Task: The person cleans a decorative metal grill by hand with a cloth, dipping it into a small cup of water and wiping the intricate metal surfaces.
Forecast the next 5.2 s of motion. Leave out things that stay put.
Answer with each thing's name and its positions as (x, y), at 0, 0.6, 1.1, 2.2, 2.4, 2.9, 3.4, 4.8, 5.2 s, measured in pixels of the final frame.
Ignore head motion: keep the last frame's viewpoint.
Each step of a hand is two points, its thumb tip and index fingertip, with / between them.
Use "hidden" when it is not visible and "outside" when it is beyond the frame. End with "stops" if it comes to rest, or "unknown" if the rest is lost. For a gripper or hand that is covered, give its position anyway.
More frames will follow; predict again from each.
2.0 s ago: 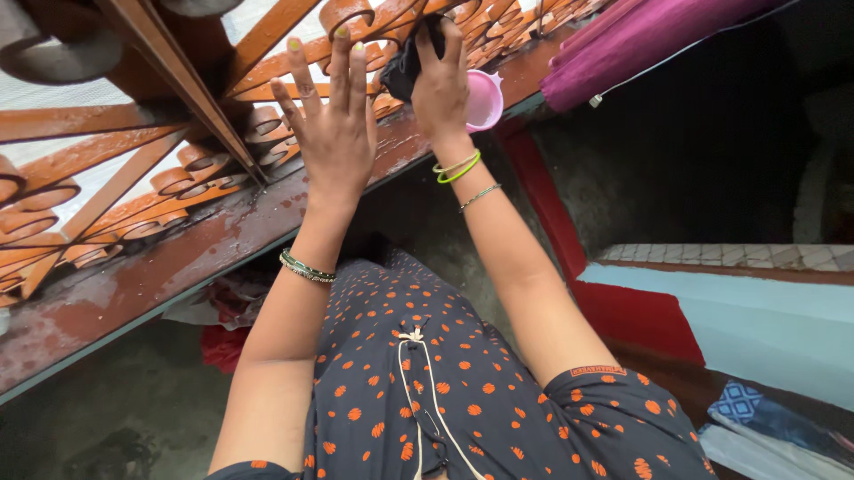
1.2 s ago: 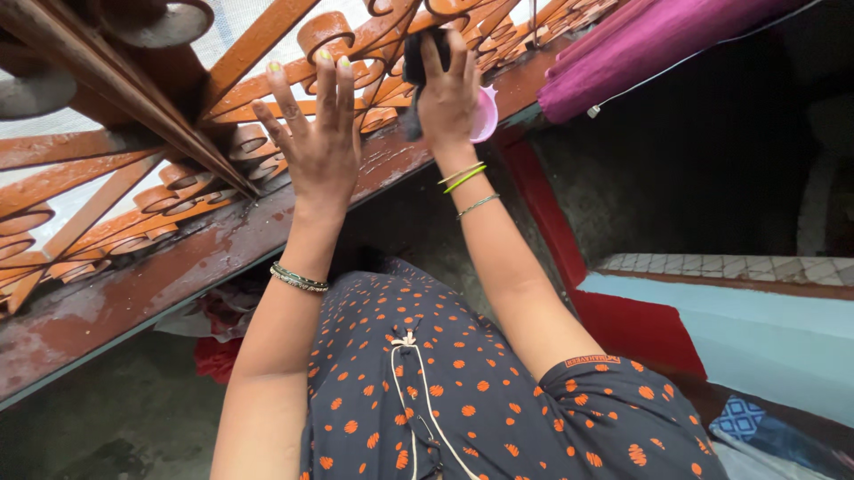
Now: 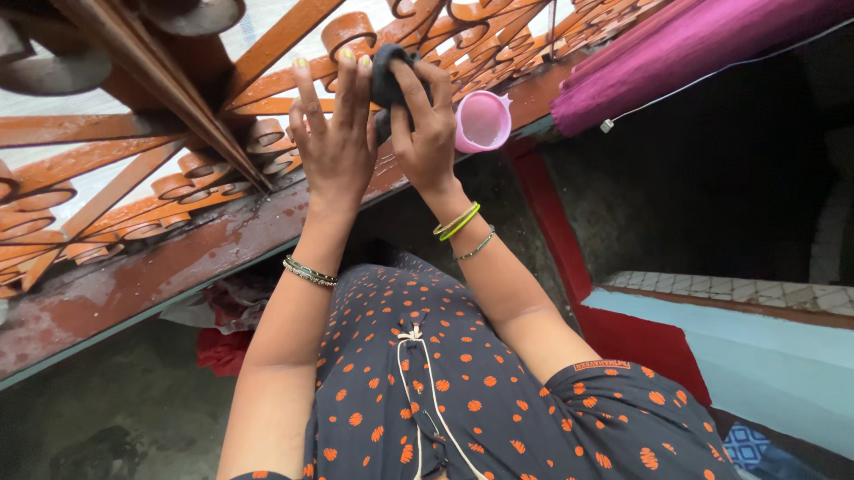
dark cleaning cloth: (390, 76) (381, 60) hidden outside outside outside outside outside outside
left hand: (366, 111)/(354, 64) (362, 133)/(346, 86) (376, 132)/(358, 76) (386, 134)/(359, 84) (380, 134)/(360, 88) (325, 112)/(300, 70) (317, 112)/(289, 74) (347, 116)/(311, 65) (340, 114)/(287, 59)
right hand: (399, 97)/(395, 55) (369, 100)/(346, 69) unknown

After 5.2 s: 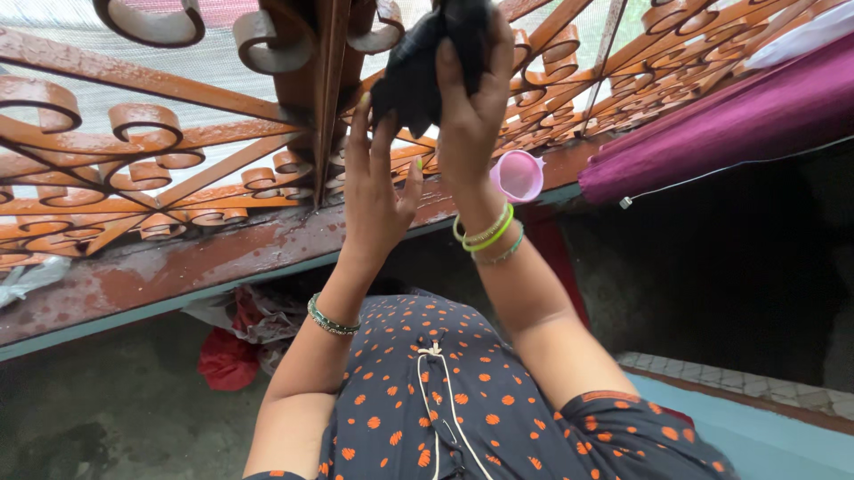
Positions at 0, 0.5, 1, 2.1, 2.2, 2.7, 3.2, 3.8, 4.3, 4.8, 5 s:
dark cleaning cloth: (427, 69) (418, 113) (415, 61) (349, 93) (358, 77) (378, 78) (398, 112) (431, 78) (435, 69) (430, 126) (448, 146)
left hand: (414, 163)/(388, 113) (403, 193)/(384, 123) (416, 193)/(376, 124) (391, 189)/(343, 129) (398, 177)/(361, 120) (380, 178)/(363, 120) (433, 226)/(386, 161) (424, 186)/(391, 127) (402, 178)/(372, 129) (367, 173)/(341, 141) (369, 181)/(347, 151)
right hand: (439, 58)/(466, 23) (413, 135)/(435, 87) (408, 100)/(434, 53) (357, 129)/(364, 65) (380, 121)/(370, 64) (387, 102)/(379, 39) (396, 164)/(407, 93) (422, 105)/(452, 52) (411, 94)/(434, 56) (428, 157)/(419, 127) (439, 171)/(446, 137)

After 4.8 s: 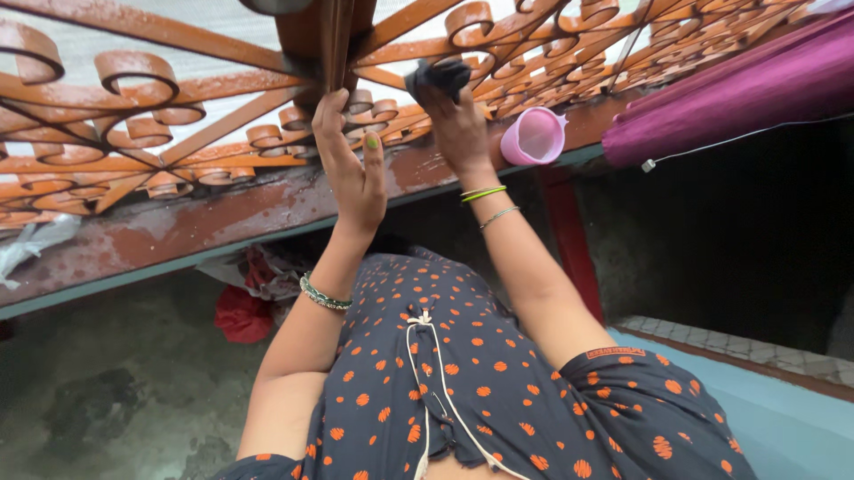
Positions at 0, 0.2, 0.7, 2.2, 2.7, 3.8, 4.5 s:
dark cleaning cloth: (438, 80) (457, 103) (424, 105) hidden (393, 147) (420, 146) (492, 129)
left hand: (369, 133)/(340, 96) (371, 142)/(347, 107) (366, 157)/(353, 134) (364, 187)/(349, 179) (369, 183)/(357, 145) (379, 205)/(369, 172) (473, 182)/(470, 152)
right hand: (435, 115)/(426, 81) (447, 130)/(456, 93) (401, 138)/(419, 94) (406, 165)/(408, 169) (396, 165)/(397, 128) (426, 167)/(412, 150) (493, 141)/(489, 125)

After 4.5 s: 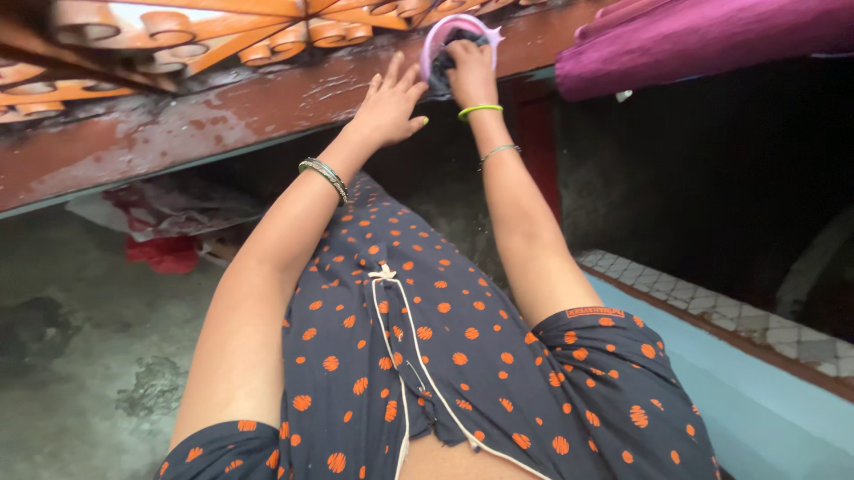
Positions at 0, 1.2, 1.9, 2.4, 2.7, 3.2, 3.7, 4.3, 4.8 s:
dark cleaning cloth: (454, 56) (410, 52) (428, 53) (434, 51) (434, 35) (414, 33) (408, 28) (434, 31) outside
left hand: (425, 122)/(424, 84) (412, 80)/(402, 49) (416, 79)/(404, 36) (430, 67)/(421, 9) (466, 60)/outside (443, 30)/(429, 22) outside/(436, 23) outside/(449, 13) (385, 6)/outside
right hand: (454, 72)/(450, 51) (411, 67)/(417, 41) (441, 53)/(439, 40) (445, 21)/(420, 31) (437, 14)/(422, 19) (433, 7)/(409, 9) (432, 30)/(421, 44) (433, 46)/(444, 8) outside

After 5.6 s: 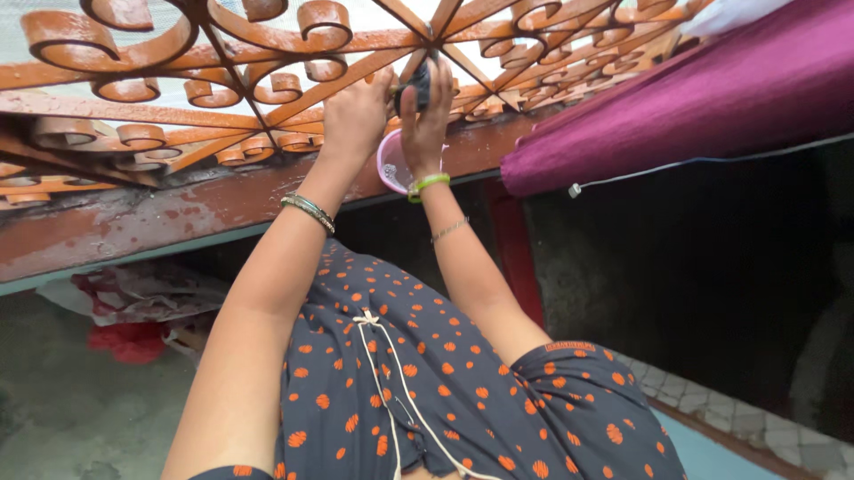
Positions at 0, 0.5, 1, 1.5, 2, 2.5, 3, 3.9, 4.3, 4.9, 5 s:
dark cleaning cloth: (418, 85) (407, 90) (409, 102) (509, 25) (442, 47) (480, 56) outside (463, 41) (549, 12) (521, 53) (528, 60)
left hand: (390, 92)/(386, 74) (382, 90)/(380, 75) (398, 126)/(375, 65) (414, 112)/(422, 74) (395, 43)/(402, 4) (393, 38)/(401, 1) stops
right hand: (417, 95)/(441, 71) (411, 78)/(420, 65) (441, 105)/(429, 91) (474, 48)/(509, 28) (441, 53)/(450, 21) (485, 65)/(510, 36) outside (435, 78)/(458, 50) (514, 42)/(548, 8) (496, 69)/(529, 49) (509, 67)/(544, 53)

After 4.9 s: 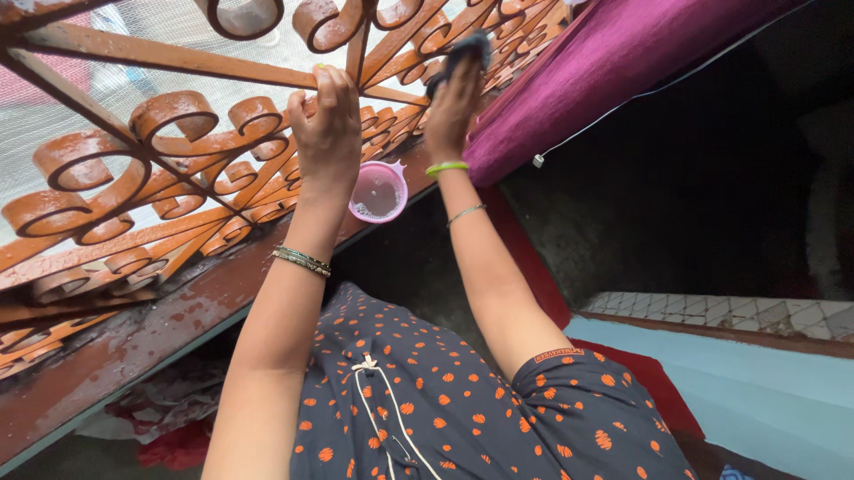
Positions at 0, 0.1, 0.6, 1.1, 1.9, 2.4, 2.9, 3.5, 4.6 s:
dark cleaning cloth: (462, 60) (471, 62) (410, 98) (422, 107) (368, 111) (337, 109) (334, 100) (259, 152) (198, 110)
left hand: (333, 104)/(330, 70) (331, 104)/(330, 71) (329, 105)/(325, 73) (329, 105)/(329, 75) (330, 128)/(334, 86) (250, 178)/(257, 137) (229, 177)/(234, 143) (245, 171)/(202, 144) (244, 169)/(193, 144)
right hand: (443, 83)/(467, 54) (455, 75)/(484, 50) (401, 112)/(418, 85) (419, 121)/(430, 88) (364, 136)/(368, 102) (336, 147)/(339, 106) (350, 136)/(351, 94) (265, 172)/(261, 125) (187, 141)/(181, 83)

